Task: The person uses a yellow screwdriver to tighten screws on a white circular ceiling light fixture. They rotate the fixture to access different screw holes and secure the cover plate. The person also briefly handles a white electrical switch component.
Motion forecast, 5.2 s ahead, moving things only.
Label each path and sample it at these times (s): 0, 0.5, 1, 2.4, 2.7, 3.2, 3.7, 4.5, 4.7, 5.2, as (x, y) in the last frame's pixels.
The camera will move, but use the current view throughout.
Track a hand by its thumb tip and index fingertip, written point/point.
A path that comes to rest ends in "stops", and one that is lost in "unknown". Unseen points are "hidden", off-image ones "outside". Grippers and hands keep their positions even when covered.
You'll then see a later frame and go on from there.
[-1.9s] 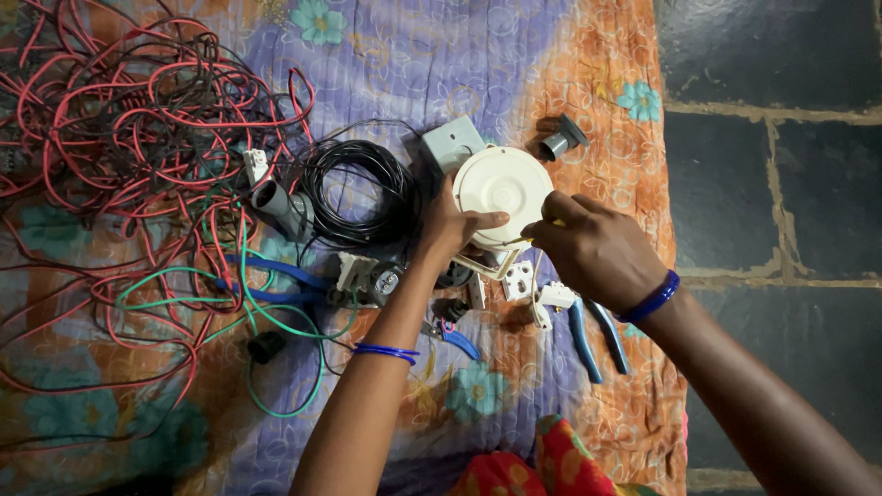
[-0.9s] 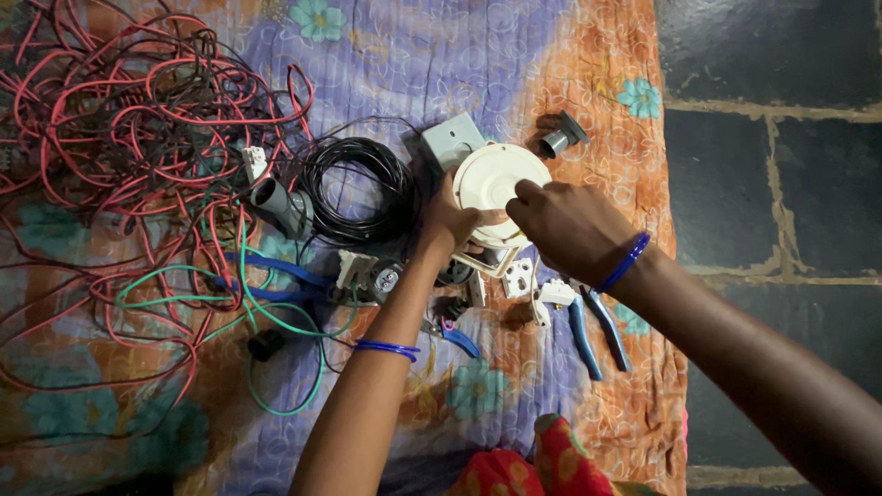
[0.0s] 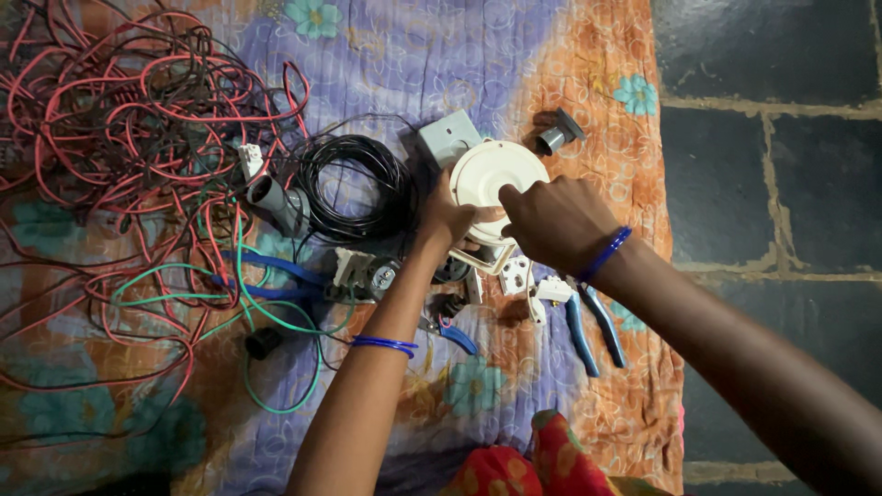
left hand: (496, 213)/(462, 169) (485, 208)/(463, 165) (498, 209)/(464, 162) (498, 207)/(467, 165) (504, 207)/(472, 152) (499, 210)/(464, 169) (501, 206)/(468, 163) stops
right hand: (503, 227)/(523, 208) (528, 224)/(520, 218) (514, 229)/(537, 233) (516, 228)/(522, 228) (527, 222)/(527, 222) (524, 223)/(542, 222) (521, 228)/(533, 233) (555, 227)/(542, 221) (546, 241)/(540, 229) (539, 240)/(532, 230)

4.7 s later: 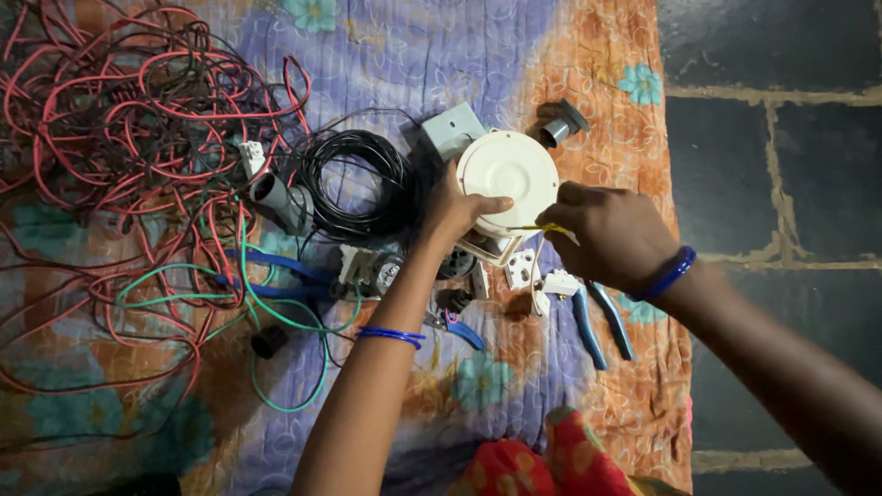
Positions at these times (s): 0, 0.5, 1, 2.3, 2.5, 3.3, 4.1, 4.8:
white round cord reel with handle: (507, 179) (508, 180) (510, 180) (499, 193) (495, 188) (563, 178) (638, 143) (656, 142)
yellow screwdriver: (550, 227) (543, 230) hidden (567, 208) (576, 213) (632, 229) (689, 228) (715, 233)
left hand: (509, 204)/(476, 157) (509, 205)/(476, 160) (505, 208)/(467, 159) (492, 212)/(475, 170) (478, 205)/(486, 163) (545, 204)/(536, 86) (614, 253)/(639, 168) (615, 255)/(613, 155)
right hand: (549, 236)/(543, 225) (542, 236)/(535, 226) (533, 228)/(534, 233) (566, 188)/(539, 205) (581, 188)/(552, 201) (632, 195)/(606, 208) (706, 178)/(656, 202) (738, 184)/(666, 191)

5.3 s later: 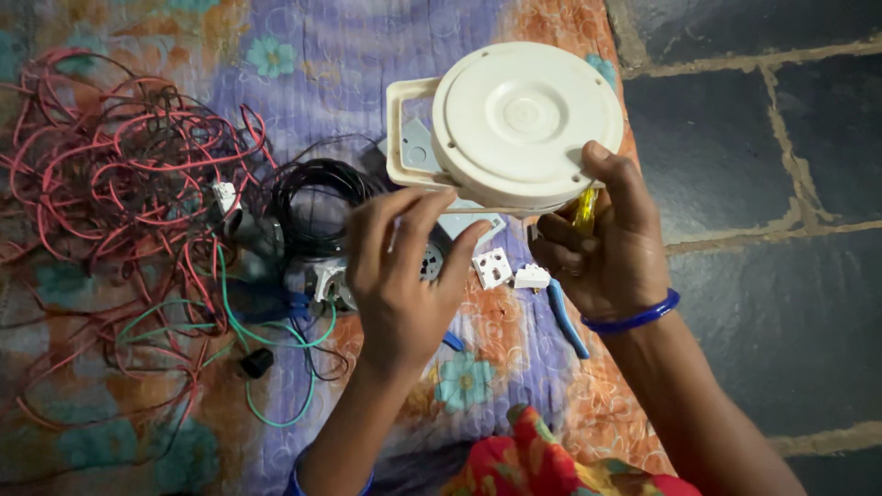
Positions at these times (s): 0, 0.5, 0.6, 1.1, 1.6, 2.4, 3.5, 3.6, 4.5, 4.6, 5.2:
white round cord reel with handle: (524, 120) (523, 119) (523, 120) (526, 138) (541, 142) (570, 151) (549, 147) (544, 144) (536, 129) (535, 130) (529, 144)
yellow screwdriver: (586, 205) (580, 207) (580, 211) (575, 233) (584, 240) (609, 253) (613, 236) (610, 232) (619, 241) stops
left hand: (480, 222)/(444, 192) (473, 223)/(460, 232) (471, 219)/(460, 232) (466, 219)/(453, 228) (452, 216)/(441, 227) (515, 251)/(496, 216) (554, 293)/(550, 146) (547, 280)/(563, 164) (533, 242)/(559, 172) (533, 239)/(559, 172) (526, 240)/(547, 177)
right hand: (599, 148)/(542, 171) (586, 158)/(549, 177) (583, 158)/(551, 177) (577, 183)/(547, 192) (589, 192)/(557, 209) (634, 202)/(567, 203) (629, 185)/(571, 192) (620, 184)/(568, 187) (652, 183)/(563, 188) (650, 183)/(564, 191) (649, 188)/(581, 241)

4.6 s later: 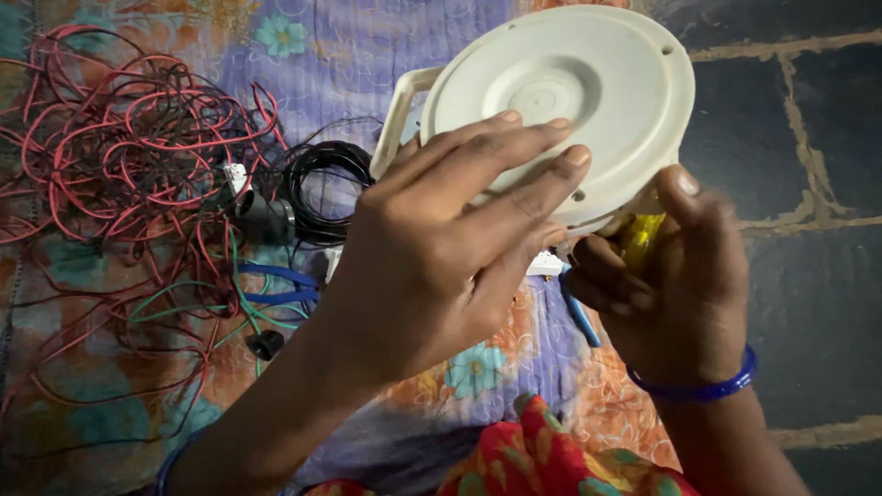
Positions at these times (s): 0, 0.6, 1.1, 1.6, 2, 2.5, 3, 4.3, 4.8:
white round cord reel with handle: (554, 113) (546, 129) (540, 136) (493, 139) (486, 178) (487, 177) (493, 170) stops
yellow screwdriver: (642, 234) (639, 241) (633, 250) (560, 219) (529, 228) (576, 192) (528, 204) (519, 203) (518, 198)
left hand: (549, 231)/(581, 159) (540, 232)/(566, 164) (547, 226)/(569, 167) (490, 208)/(506, 171) (479, 223)/(494, 196) (478, 223)/(498, 200) (481, 214)/(507, 194) stops
right hand: (678, 173)/(582, 181) (675, 179)/(599, 234) (667, 188)/(599, 241) (570, 180)/(543, 221) (537, 203)/(517, 220) (581, 206)/(574, 185) (537, 201)/(537, 204) (521, 200)/(539, 192) (520, 193)/(539, 184)

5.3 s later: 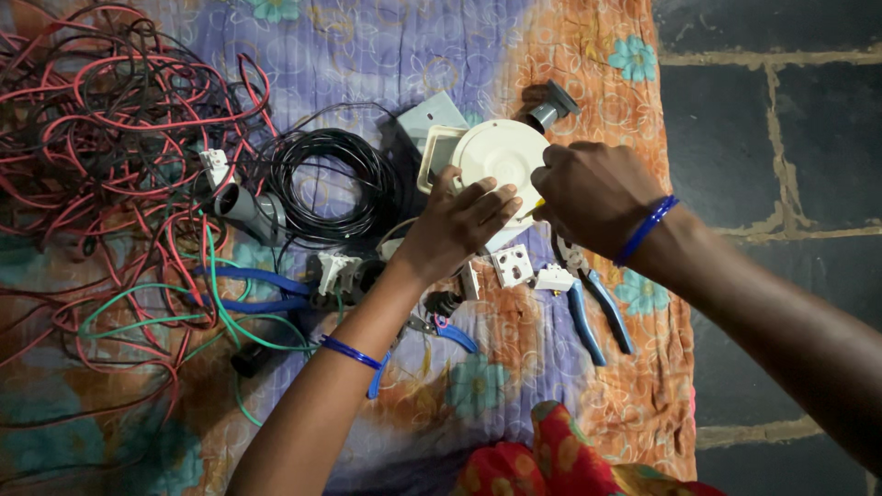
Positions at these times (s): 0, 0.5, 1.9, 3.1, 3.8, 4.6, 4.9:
right hand: (543, 208)/(560, 195) (549, 201)/(548, 194) (541, 209)/(546, 195) (536, 212)/(562, 201) (531, 201)/(525, 192) (560, 191)/(554, 191) (564, 196)/(559, 191)

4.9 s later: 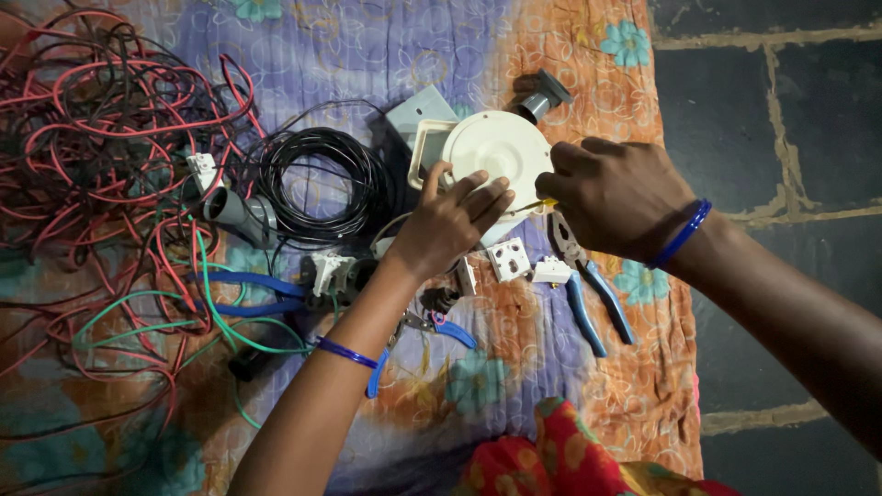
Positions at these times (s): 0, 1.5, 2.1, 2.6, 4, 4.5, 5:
right hand: (558, 190)/(553, 185) (545, 187)/(544, 193) (540, 196)/(545, 185) (530, 204)/(536, 194) (545, 194)/(552, 184) (545, 207)/(552, 197) (535, 203)/(562, 208)

